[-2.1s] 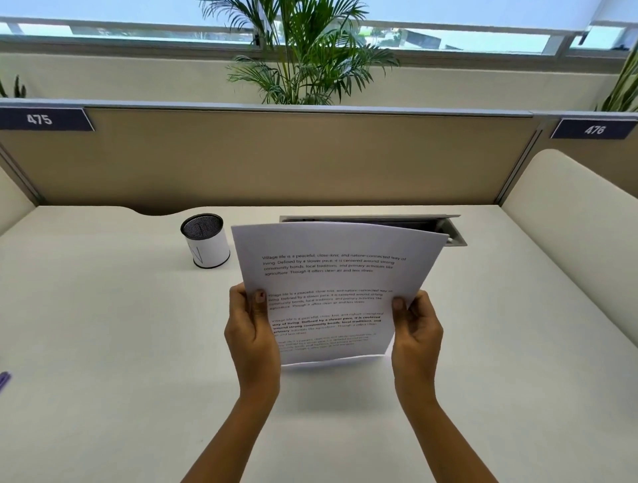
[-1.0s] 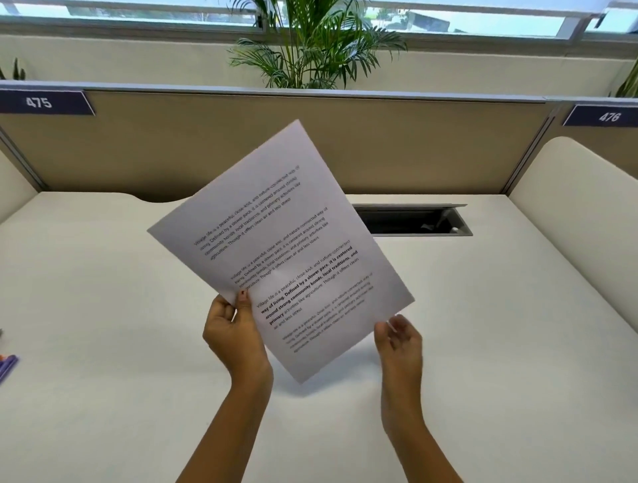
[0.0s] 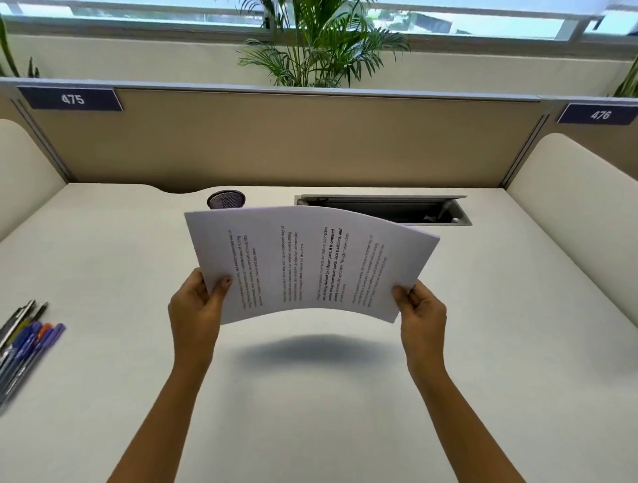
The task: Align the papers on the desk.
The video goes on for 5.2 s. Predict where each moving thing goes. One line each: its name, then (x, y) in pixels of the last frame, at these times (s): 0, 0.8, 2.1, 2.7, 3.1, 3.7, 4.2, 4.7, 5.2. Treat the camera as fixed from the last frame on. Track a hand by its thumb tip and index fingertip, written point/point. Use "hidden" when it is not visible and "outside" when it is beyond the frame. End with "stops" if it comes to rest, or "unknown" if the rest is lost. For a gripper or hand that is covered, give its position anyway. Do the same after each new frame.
stack of printed white papers: (313, 263) (308, 304) (313, 257) (308, 275) (308, 279) (286, 251) (274, 299) (300, 326) (313, 281)
left hand: (228, 277)/(226, 273) (222, 316)/(221, 315) (233, 305)/(232, 290) (252, 277)/(254, 274) (254, 286)/(256, 279) (241, 282)/(245, 282) (251, 300)/(249, 288) (221, 288)/(245, 300) (242, 285)/(243, 285)
right hand: (397, 288)/(390, 287) (389, 313)/(387, 303) (367, 281)/(357, 275) (363, 279)/(357, 275) (361, 287)/(354, 281) (356, 310)/(381, 301) (320, 312)/(320, 303) (363, 313)/(358, 307) (384, 296)/(388, 282)

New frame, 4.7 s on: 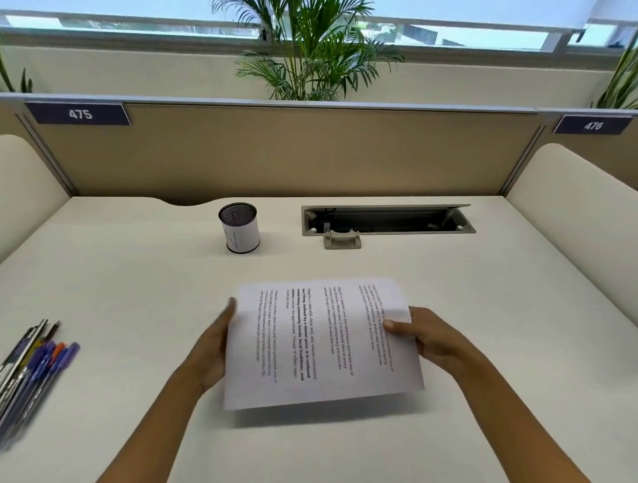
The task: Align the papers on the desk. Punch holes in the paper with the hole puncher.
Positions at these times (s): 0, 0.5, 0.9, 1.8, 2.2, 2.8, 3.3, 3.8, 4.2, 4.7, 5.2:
stack of printed white papers: (322, 339) (335, 294) (340, 299) (398, 258) (433, 256) (433, 261) (407, 321) (386, 360) (370, 378) (367, 383) (363, 385)
grey metal hole puncher: (342, 239) (342, 239) (342, 239) (342, 239) (352, 234) (339, 257) (320, 344) (297, 384) (294, 386) (300, 384) (301, 384)
left hand: (243, 304)/(266, 314) (266, 300)/(266, 300) (273, 319)/(271, 316) (332, 285)/(326, 279) (341, 237)/(348, 226) (347, 268)/(351, 271) (320, 345)/(327, 343) (289, 371)/(299, 356) (288, 366)/(283, 361) (290, 363)/(287, 362) (291, 364)/(288, 362)
right hand: (384, 325)/(378, 319) (404, 307)/(408, 293) (406, 313)/(410, 298) (417, 297)/(420, 284) (451, 287)/(452, 276) (458, 290)/(458, 278) (449, 338)/(444, 323) (434, 376)/(425, 358) (420, 394)/(412, 376) (417, 397)/(408, 377) (416, 394)/(406, 375)

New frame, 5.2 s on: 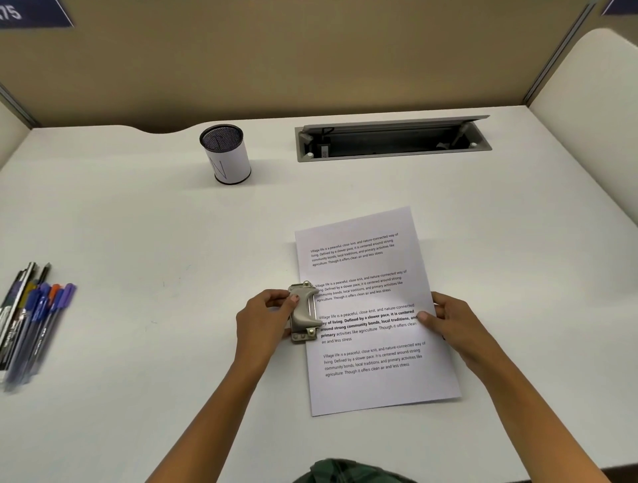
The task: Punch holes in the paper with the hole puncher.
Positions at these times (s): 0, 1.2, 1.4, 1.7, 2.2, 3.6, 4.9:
left hand: (293, 295)/(290, 293) (292, 293)/(290, 294) (275, 275)/(276, 270) (297, 258)/(277, 238) (289, 266)/(267, 248) (286, 270)/(265, 248) (291, 270)/(274, 248)

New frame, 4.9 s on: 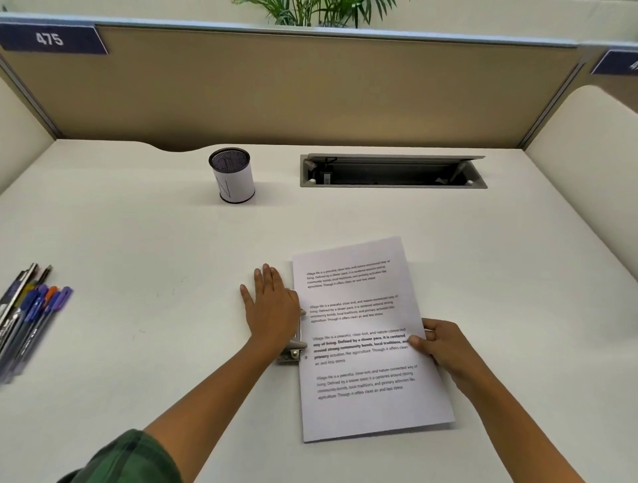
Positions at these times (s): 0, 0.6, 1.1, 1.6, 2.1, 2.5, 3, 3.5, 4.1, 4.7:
stack of printed white papers: (361, 334) (405, 318) (407, 264) (400, 261) (405, 263) (406, 263) (385, 199) (426, 242) (419, 264) (427, 260)
left hand: (283, 290)/(268, 267) (297, 273)/(289, 259) (344, 261)/(347, 256) (338, 264)/(341, 259) (337, 273)/(341, 267) (337, 278)/(341, 276) (351, 252)/(353, 249) (312, 245)/(321, 234) (334, 274)/(335, 280) (342, 249)/(341, 247)
right hand: (411, 341)/(403, 327) (452, 336)/(448, 316) (458, 290)/(458, 269) (452, 283)/(451, 277) (452, 287)/(451, 280) (444, 297)/(445, 290) (439, 293)/(438, 275) (517, 271)/(514, 258) (500, 287)/(501, 289) (499, 289)/(498, 288)

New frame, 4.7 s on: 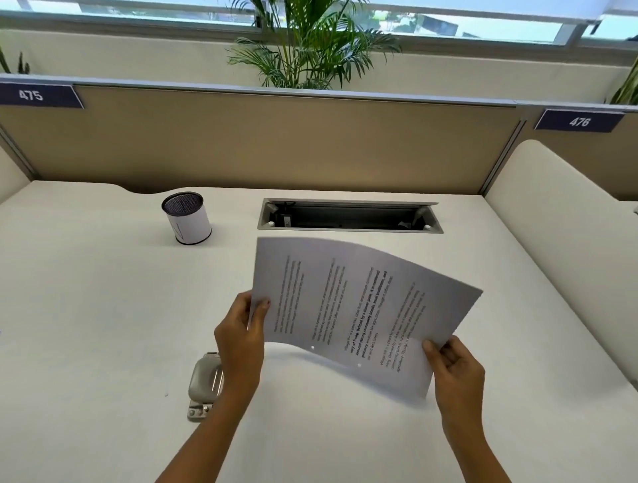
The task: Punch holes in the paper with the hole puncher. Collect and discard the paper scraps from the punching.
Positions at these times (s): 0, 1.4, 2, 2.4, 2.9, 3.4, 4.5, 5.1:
stack of printed white papers: (352, 309) (479, 288) stops
grey metal hole puncher: (206, 384) (206, 384) (206, 384) (214, 383) (207, 378) (141, 386) (118, 397) (118, 397)
tiny white paper scraps: hidden hidden hidden hidden hidden (219, 395) (215, 407) (212, 404)
left hand: (262, 296)/(263, 294) (349, 339)/(337, 307) (254, 337)/(257, 322) (205, 358)/(196, 362) (189, 369)/(190, 377) (123, 371)/(124, 381) (186, 426)/(163, 385) (177, 433)/(174, 394)
right hand: (428, 342)/(425, 341) (497, 324)/(504, 338) (384, 346)/(396, 323) (305, 388)/(315, 350) (303, 391)/(313, 354) (303, 392)/(313, 356) (238, 386)/(219, 353) (239, 410)/(227, 390)

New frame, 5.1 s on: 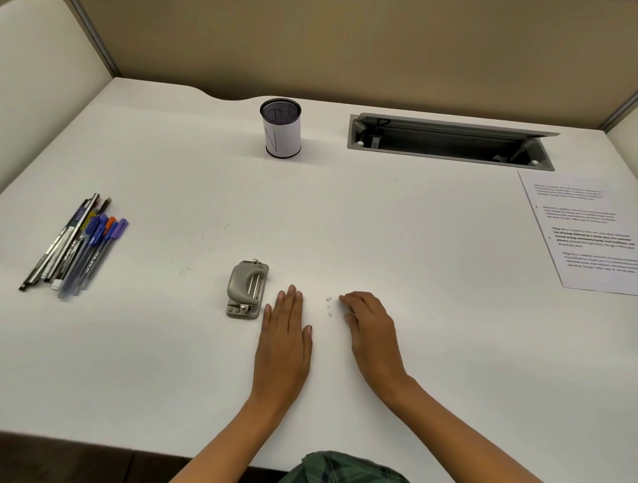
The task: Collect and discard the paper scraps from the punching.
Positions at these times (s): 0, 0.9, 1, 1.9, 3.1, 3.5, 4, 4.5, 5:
left hand: (303, 325)/(295, 293) (302, 328)/(287, 294) (302, 329)/(287, 294) (303, 328)/(287, 293) (302, 301)/(302, 296) (289, 300)/(302, 298) (280, 303)/(295, 299) (294, 292)/(304, 296) (321, 294)/(328, 292)
right hand: (355, 314)/(343, 297) (343, 304)/(333, 304) (340, 304)/(333, 302) (336, 305)/(329, 299) (351, 301)/(354, 298) (335, 308)/(333, 306) (333, 307)/(331, 310) (335, 314)/(338, 312) (335, 297)/(318, 308)

